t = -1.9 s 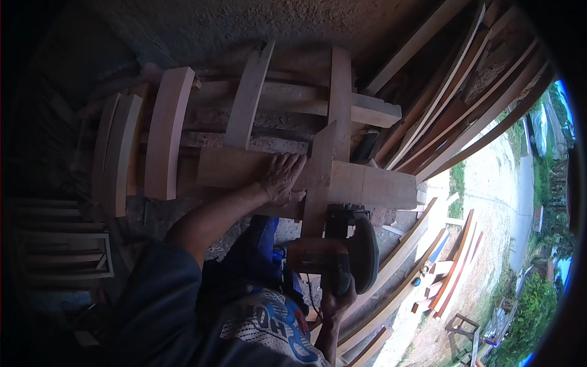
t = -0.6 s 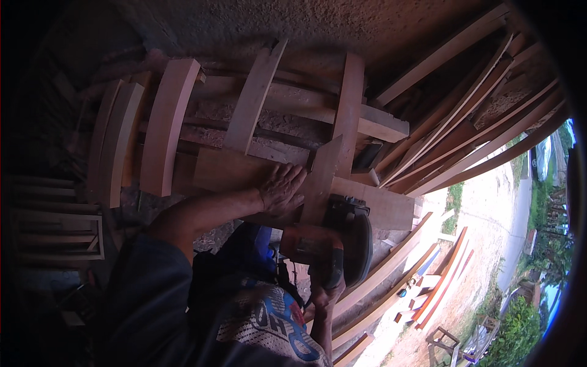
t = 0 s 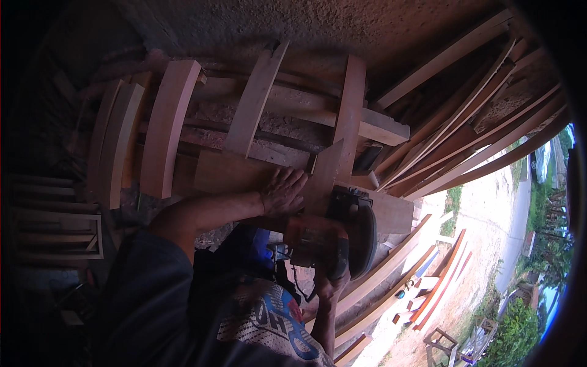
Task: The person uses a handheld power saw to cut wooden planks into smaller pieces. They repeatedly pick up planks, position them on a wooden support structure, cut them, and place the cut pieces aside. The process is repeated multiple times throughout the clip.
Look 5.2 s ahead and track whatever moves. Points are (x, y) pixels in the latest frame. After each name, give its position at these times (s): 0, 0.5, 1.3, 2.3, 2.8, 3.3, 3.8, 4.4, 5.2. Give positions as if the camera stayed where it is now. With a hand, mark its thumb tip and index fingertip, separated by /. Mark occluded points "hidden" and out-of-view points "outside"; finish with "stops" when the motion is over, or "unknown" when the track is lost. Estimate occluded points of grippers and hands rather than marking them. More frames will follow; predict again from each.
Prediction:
handheld circular saw: (335, 235) (338, 226) (343, 211) (384, 155) (389, 279) (343, 307) (340, 280) (329, 272) (327, 271)
cross-shaped wooden cutting guide: (320, 190) (321, 188) (321, 186) (317, 199) (310, 203) (281, 184) (249, 149) (272, 170) (303, 199)
shorter curved wooden plank: (261, 179) (261, 179) (261, 179) (265, 180) (282, 191) (286, 185) (277, 154) (261, 136) (280, 189)
left hand: (300, 201)/(305, 175) (298, 197)/(307, 175) (289, 202)/(308, 176) (295, 186)/(303, 175) (286, 183)/(299, 165) (272, 171)/(282, 153) (263, 166)/(265, 142) (260, 161)/(257, 137) (283, 184)/(293, 167)
right hand: (318, 262)/(327, 257) (322, 251)/(331, 247) (327, 240)/(335, 233) (373, 177)/(382, 169) (381, 293)/(395, 291) (333, 300)/(348, 297) (317, 276)/(322, 271) (306, 267)/(308, 264) (303, 253)/(293, 245)

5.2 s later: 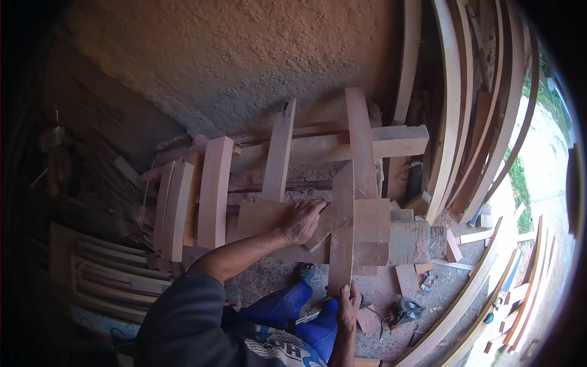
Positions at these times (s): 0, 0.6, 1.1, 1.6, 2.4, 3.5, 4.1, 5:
cross-shaped wooden cutting guide: (341, 229) (411, 254) (343, 194) (259, 183) (218, 187) stops
shorter curved wooden plank: (312, 221) (311, 223) (188, 188) (170, 205) (167, 195) stops
left hand: (319, 219)/(325, 202) (316, 249)/(333, 213) (195, 215)/(182, 188) (182, 216)/(168, 202) (197, 180)/(192, 166) (306, 234)/(323, 214) (258, 280)/(273, 273) (284, 289)/(296, 277)
right hand: (349, 284)/(341, 279) (384, 281)/(395, 273) (356, 258)/(363, 252) (279, 219)/(276, 224) (245, 230)/(254, 222) (243, 325)/(244, 323) (290, 365)/outside outside

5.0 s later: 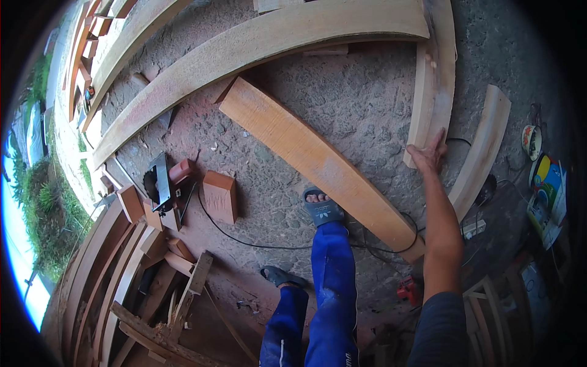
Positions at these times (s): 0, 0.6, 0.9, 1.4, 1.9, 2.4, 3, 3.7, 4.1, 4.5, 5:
longer curved wooden plank: (434, 83) outside outside outside outside outside (169, 364) (173, 335) (175, 348) (172, 360) (159, 349)
left hand: outside (282, 346)/(285, 320) (317, 353)/(291, 321) outside outside outside outside outside outside outside outside
right hand: (410, 150)/(444, 129) (379, 339)/(363, 306) (368, 338)/(349, 309) (370, 301)/(341, 282) (190, 341)/(181, 329) outside/(143, 361) (146, 340)/(152, 336) (148, 331)/(152, 325) (160, 347)/(164, 341) (163, 364)/(166, 355) (139, 353)/(134, 342)

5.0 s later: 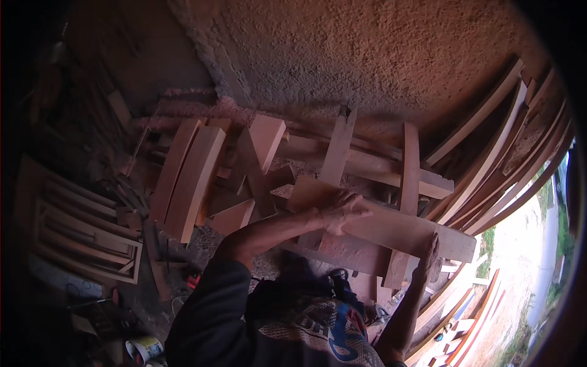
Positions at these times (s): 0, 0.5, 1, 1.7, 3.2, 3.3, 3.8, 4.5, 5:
shorter curved wooden plank: (362, 218) (359, 217) (369, 221) (355, 214) (355, 216) (356, 215) (371, 219) (321, 208) (190, 162)
green carpenter's pencil: hidden hidden hidden (424, 268) (428, 247) (428, 245) (428, 245) hidden hidden
left hand: (342, 233)/(368, 213) (290, 200)/(291, 197) (283, 194)/(278, 190) (288, 194)/(282, 188) (284, 197)/(282, 192) (285, 198)/(282, 192) (310, 206)/(295, 182) (330, 231)/(340, 183) (191, 177)/(177, 153)
right hand: (432, 242)/(437, 235) (420, 231)/(425, 227) (426, 238)/(422, 230) (421, 265)/(418, 267) (437, 241)/(426, 241) (436, 241)/(426, 240) (435, 241)/(426, 245) (398, 260)/(389, 263) (277, 218)/(284, 208)

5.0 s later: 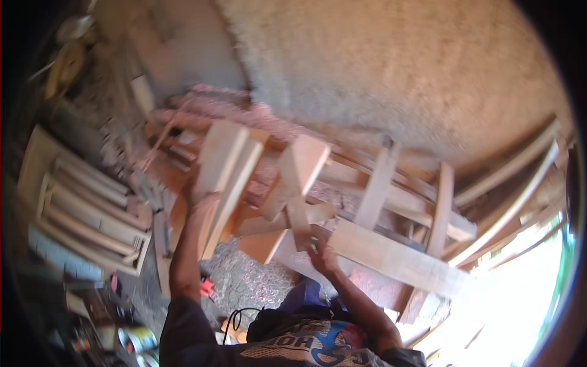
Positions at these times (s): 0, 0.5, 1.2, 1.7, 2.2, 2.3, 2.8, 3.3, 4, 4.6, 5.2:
cross-shaped wooden cutting guide: (295, 204) (329, 211) (434, 283) (436, 279) (436, 276) (437, 276) (438, 277) (442, 290) (437, 286) (428, 284) (411, 271)
shorter curved wooden plank: (211, 183) (215, 180) (244, 220) stops
longer curved wooden plank: (399, 259) (399, 259) (390, 248) (388, 248) (386, 251) (388, 252) (388, 255) (388, 251) (394, 249) (389, 247) (391, 251)
green carpenter's pencil: hidden (358, 253) (441, 323) (446, 319) (469, 290) (470, 281) (457, 292) hidden hidden hidden (416, 307)
left hand: (209, 196)/(194, 169) (224, 189)/(213, 169) (407, 282)/(419, 246) (412, 278)/(424, 248) (415, 279)/(423, 250) (416, 279)/(424, 250) (416, 281)/(425, 251) (386, 278)/(408, 245) (387, 275)/(410, 249) (389, 265)/(401, 243) (392, 276)/(404, 240)
right hand: (301, 247)/(308, 236) (330, 254)/(328, 247) (413, 314)/(407, 313) (416, 310)/(410, 308) (450, 279)/(444, 277) (449, 268)/(446, 266) (441, 285)/(434, 290) (422, 319)/(417, 320) (421, 313)/(411, 313) (415, 311)/(406, 313) (394, 297)/(394, 293)

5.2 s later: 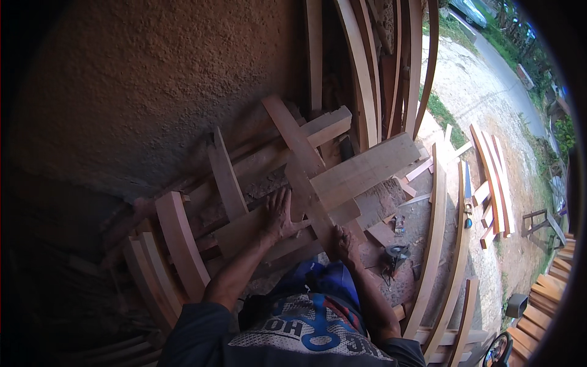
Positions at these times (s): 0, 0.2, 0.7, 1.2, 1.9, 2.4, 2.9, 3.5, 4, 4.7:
handheld circular saw: (396, 258) (396, 258) (396, 258) (396, 258) (396, 258) (396, 258) (396, 258) (393, 257) (401, 258) (396, 280)
cross-shaped wooden cutting guide: (313, 207) (310, 207) (310, 210) (313, 211) (302, 211) (305, 210) (297, 211) (257, 237) (284, 221) (311, 209)
longer curved wooden plank: (321, 194) (318, 193) (320, 194) (324, 193) (325, 189) (326, 187) (323, 184) (296, 116) (308, 167) (321, 193)
green carpenter's pencil: (343, 233) (340, 232) (356, 228) (394, 196) (395, 186) (395, 195) (395, 195) (395, 195) (395, 195) hidden
left hand: (308, 224)/(287, 190) (300, 223)/(284, 191) (301, 221)/(284, 192) (302, 221)/(285, 192) (295, 222)/(276, 194) (297, 221)/(279, 192) (292, 222)/(272, 192) (274, 216)/(248, 186) (293, 222)/(260, 191) (300, 220)/(284, 191)
right hand: (336, 233)/(337, 229) (334, 230)/(333, 231) (353, 224)/(350, 230) (390, 203)/(392, 196) (381, 194)/(381, 190) (378, 301)/(380, 298) (372, 302)/(372, 301) (373, 264)/(375, 259) (387, 267)/(388, 257) (397, 290)/(402, 277)

